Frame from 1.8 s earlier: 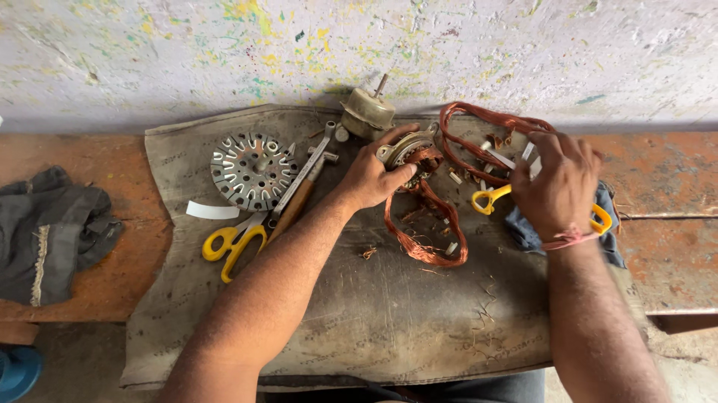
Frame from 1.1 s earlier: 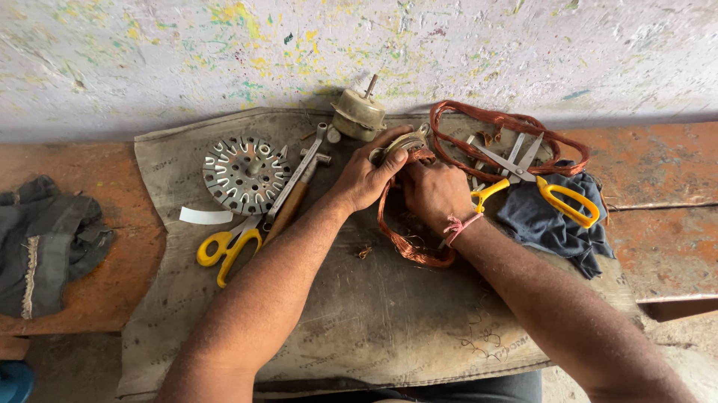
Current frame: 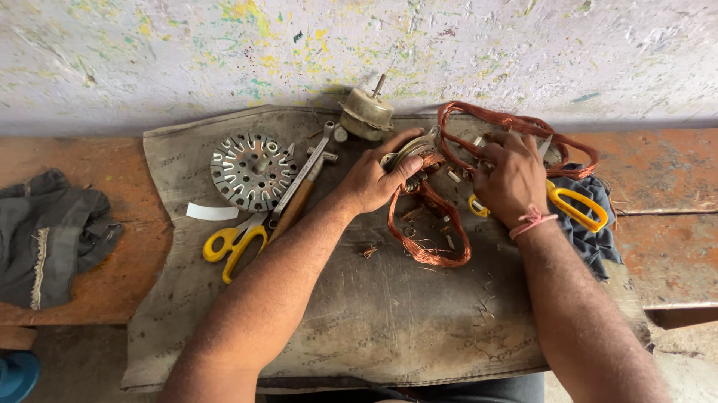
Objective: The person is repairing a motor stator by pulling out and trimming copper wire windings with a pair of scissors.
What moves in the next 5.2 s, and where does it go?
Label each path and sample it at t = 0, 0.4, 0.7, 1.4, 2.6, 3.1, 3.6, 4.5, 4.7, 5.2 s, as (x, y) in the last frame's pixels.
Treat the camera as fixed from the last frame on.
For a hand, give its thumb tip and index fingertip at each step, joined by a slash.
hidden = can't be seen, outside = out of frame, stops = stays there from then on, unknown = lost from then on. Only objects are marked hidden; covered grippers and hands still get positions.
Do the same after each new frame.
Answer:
frayed copper winding bundle: (430, 232) (425, 236) (424, 235) (423, 239) (423, 237) (422, 238) (421, 236) (420, 233) (419, 233) (413, 231)
right hand: (485, 159)/(481, 155) (425, 191)/(437, 188) (426, 197)/(433, 191) (423, 192)/(429, 185) (428, 193)/(437, 185) (420, 192)/(426, 180) (420, 186)/(424, 178) (429, 189)/(432, 180) (426, 190)/(430, 181) (420, 186)/(424, 180)

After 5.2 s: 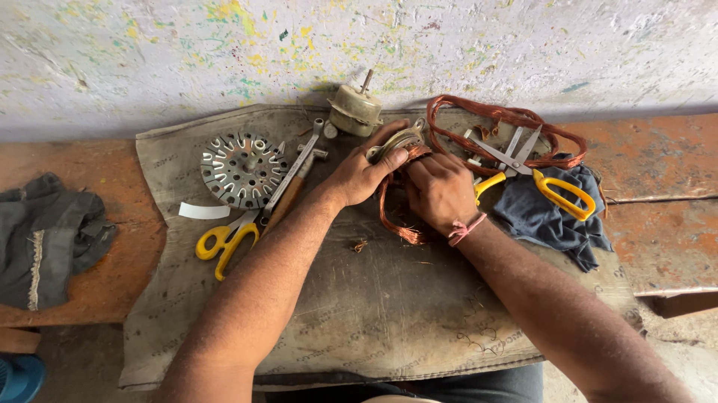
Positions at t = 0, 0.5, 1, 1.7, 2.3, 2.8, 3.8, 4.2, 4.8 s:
round metal motor stator: (399, 148) (398, 147) (397, 150) (420, 142) (398, 159) stops
frayed copper winding bundle: (404, 224) (403, 222) (410, 208) (432, 192) (408, 195) (397, 188) (392, 184) (429, 190) (437, 169)
left hand: (404, 152)/(407, 124) (408, 158)/(404, 122) (399, 153)/(395, 126) (396, 152)/(400, 120) (393, 137)/(392, 136) (396, 141)/(394, 133) (393, 140)/(394, 133) (394, 142)/(393, 137) (393, 144)/(391, 138)
right hand: (410, 179)/(414, 173) (414, 187)/(422, 166) (430, 168)/(437, 166) (453, 146)/(460, 146) (419, 181)/(429, 171) (404, 178)/(411, 171) (406, 190)/(400, 167) (473, 131)/(475, 128) (397, 202)/(403, 191)

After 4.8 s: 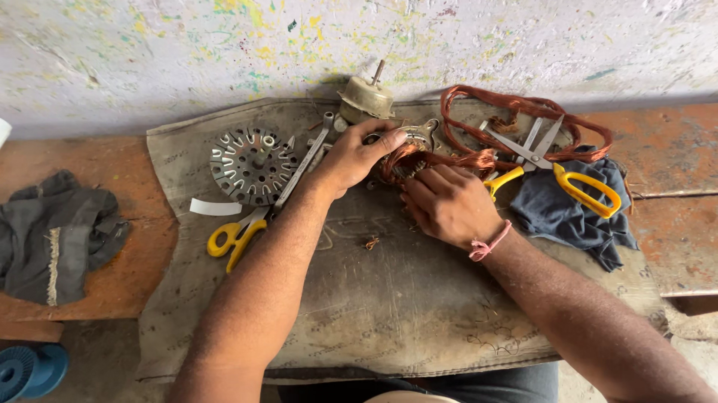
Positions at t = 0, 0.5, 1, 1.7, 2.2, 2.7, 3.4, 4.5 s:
left hand: (403, 137)/(400, 131) (405, 138)/(391, 127) (405, 141)/(404, 143) (403, 140)/(400, 138) (405, 143)/(408, 145) (400, 133)/(407, 134) (396, 127)/(405, 132) (403, 139)/(412, 139)
right hand: (406, 197)/(412, 186) (406, 202)/(415, 191) (409, 198)/(413, 183) (407, 198)/(413, 182) (409, 199)/(410, 185) (404, 194)/(409, 185) (417, 183)/(418, 175) (415, 187)/(416, 176)

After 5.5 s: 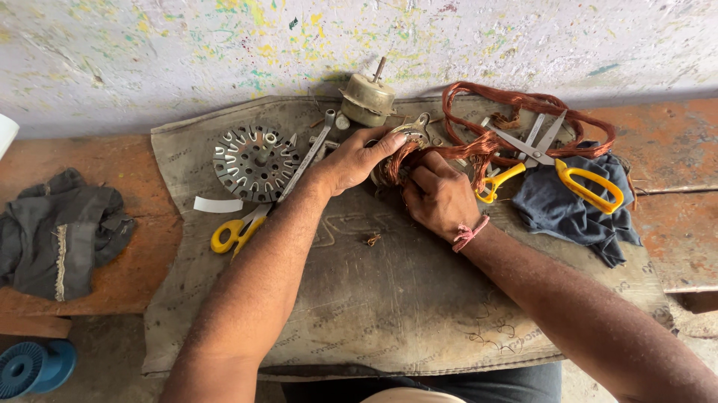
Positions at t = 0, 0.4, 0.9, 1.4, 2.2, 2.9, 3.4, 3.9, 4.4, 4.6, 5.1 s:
frayed copper winding bundle: (460, 151) (457, 147) (460, 155) (463, 157) (463, 164) (451, 169) (458, 161) stops
right hand: (410, 186)/(415, 182) (416, 171)/(418, 166) (406, 182)/(404, 171) (408, 184)/(410, 168) (406, 187)/(413, 176) (521, 134)/(535, 120) (405, 191)/(412, 179) (409, 190)/(418, 186) (412, 180)/(419, 174) (410, 177)/(416, 169) (411, 194)/(420, 176)

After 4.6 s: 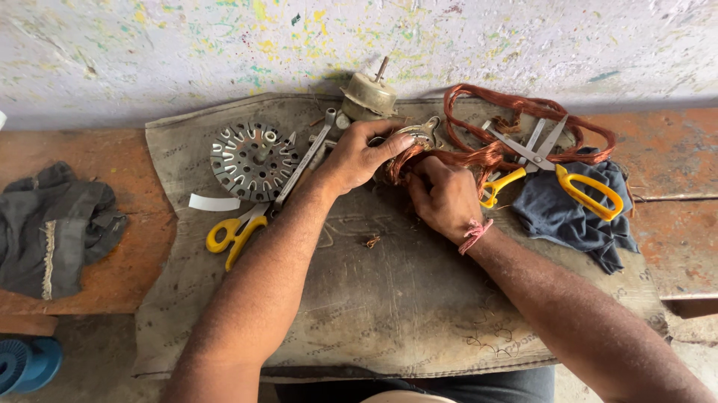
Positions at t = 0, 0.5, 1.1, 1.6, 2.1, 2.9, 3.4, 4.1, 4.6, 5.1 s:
frayed copper winding bundle: (463, 159) (465, 160) (465, 160) (465, 157) (465, 158) (463, 155) (427, 182) stops
right hand: (413, 178)/(419, 170) (413, 195)/(423, 177) (413, 185)/(415, 176) (415, 174)/(422, 169) (408, 191)/(422, 175) (414, 190)/(428, 161) (438, 165)/(436, 144) (434, 167)/(424, 162) (426, 173)/(428, 163) (442, 180)/(419, 165)

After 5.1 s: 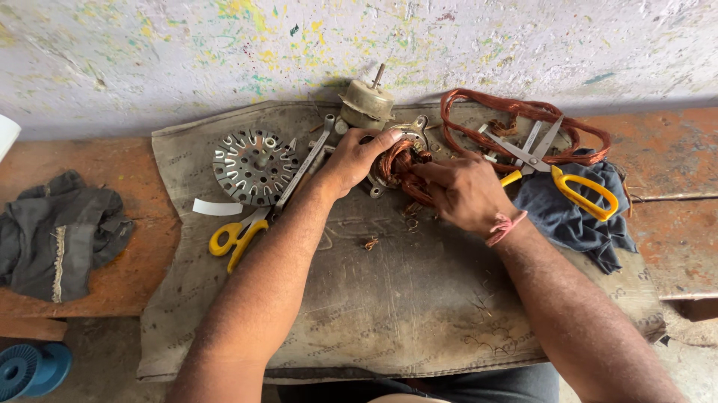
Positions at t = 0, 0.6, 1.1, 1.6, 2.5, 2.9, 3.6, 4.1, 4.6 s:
frayed copper winding bundle: (418, 186) (431, 175) (494, 167) (519, 157) (532, 176) (525, 184) stops
left hand: (396, 135)/(399, 138) (393, 134)/(398, 136) (393, 130)/(396, 135) (394, 127)/(395, 139) (401, 130)/(403, 112) (399, 135)/(396, 109) (397, 142)/(403, 113) (398, 154)/(408, 119) (399, 167)/(408, 123)
right hand: (437, 182)/(414, 167) (455, 175)/(457, 169) (567, 131)/(572, 131) (440, 166)/(435, 147) (463, 133)/(469, 119) (412, 196)/(413, 192) (405, 194)/(421, 174) (414, 194)/(415, 178) (420, 205)/(412, 184)

